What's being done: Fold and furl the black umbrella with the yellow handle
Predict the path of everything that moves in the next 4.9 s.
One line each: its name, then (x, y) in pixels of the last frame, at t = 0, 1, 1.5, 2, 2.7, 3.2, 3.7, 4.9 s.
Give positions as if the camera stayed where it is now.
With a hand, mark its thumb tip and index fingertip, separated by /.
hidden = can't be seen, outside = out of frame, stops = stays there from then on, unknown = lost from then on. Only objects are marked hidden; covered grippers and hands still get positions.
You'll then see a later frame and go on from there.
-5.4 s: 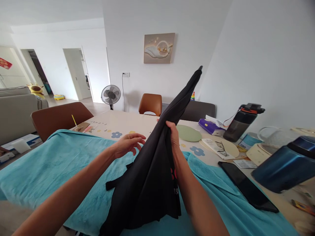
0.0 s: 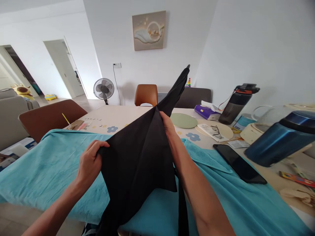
black umbrella with yellow handle: (150, 142) (156, 140) (158, 138) (158, 139) (151, 140) (152, 141) (156, 140) (155, 133)
left hand: (98, 152)/(109, 146) (139, 167)/(143, 171) (164, 171)/(170, 169) (151, 146)/(148, 153) (120, 149)/(121, 152) (125, 131)/(130, 127) (150, 142)/(155, 142) (162, 150)/(165, 155)

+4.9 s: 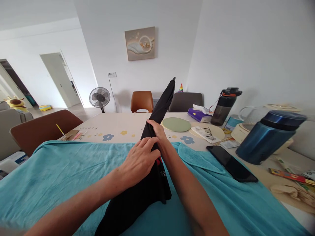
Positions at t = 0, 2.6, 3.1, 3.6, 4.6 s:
black umbrella with yellow handle: (148, 139) (150, 154) (150, 156) (144, 156) (147, 158)
left hand: (154, 155)/(158, 159) (154, 173)/(154, 172) (162, 181)/(165, 182) (113, 159)/(116, 162) (147, 176)/(147, 170)
right hand: (148, 120)/(148, 122) (152, 134)/(151, 138) unknown

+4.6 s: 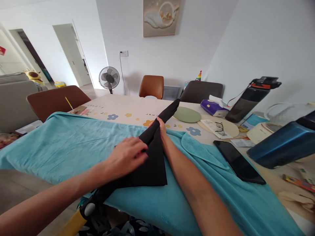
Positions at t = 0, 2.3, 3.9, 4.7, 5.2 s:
black umbrella with yellow handle: (148, 140) (145, 137) (142, 143) (139, 142) (137, 141)
left hand: (145, 155)/(146, 150) (146, 145)/(145, 148) (131, 140)/(129, 133) (132, 143)/(133, 146) (115, 146)/(119, 145)
right hand: (158, 118)/(154, 123) (159, 109)/(156, 114) (151, 121)/(153, 122) unknown

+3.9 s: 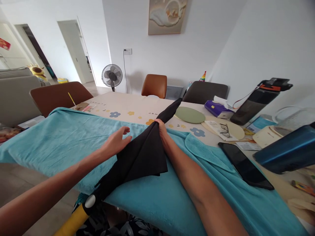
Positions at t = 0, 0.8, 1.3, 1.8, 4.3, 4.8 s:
black umbrella with yellow handle: (145, 142) (144, 140) (140, 140) (146, 136) (130, 131) (130, 135)
left hand: (134, 138)/(132, 131) (136, 141)/(137, 144) (118, 144)/(121, 143) (140, 151)/(149, 148) (116, 137)/(126, 147) (124, 140)/(132, 154)

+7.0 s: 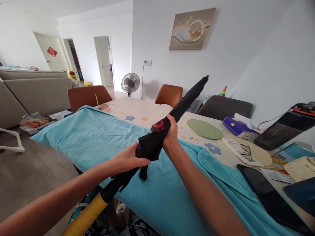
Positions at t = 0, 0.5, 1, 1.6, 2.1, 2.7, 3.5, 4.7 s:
black umbrella with yellow handle: (155, 136) (154, 135) (156, 136) (156, 134) (157, 138) (155, 137) (152, 143) (160, 131)
left hand: (149, 161)/(147, 153) (140, 163)/(137, 161) (145, 164)/(140, 155) (131, 163)/(131, 159) (143, 156)/(148, 162) (145, 165)/(137, 166) (155, 137)/(157, 136) (157, 138)/(157, 144)

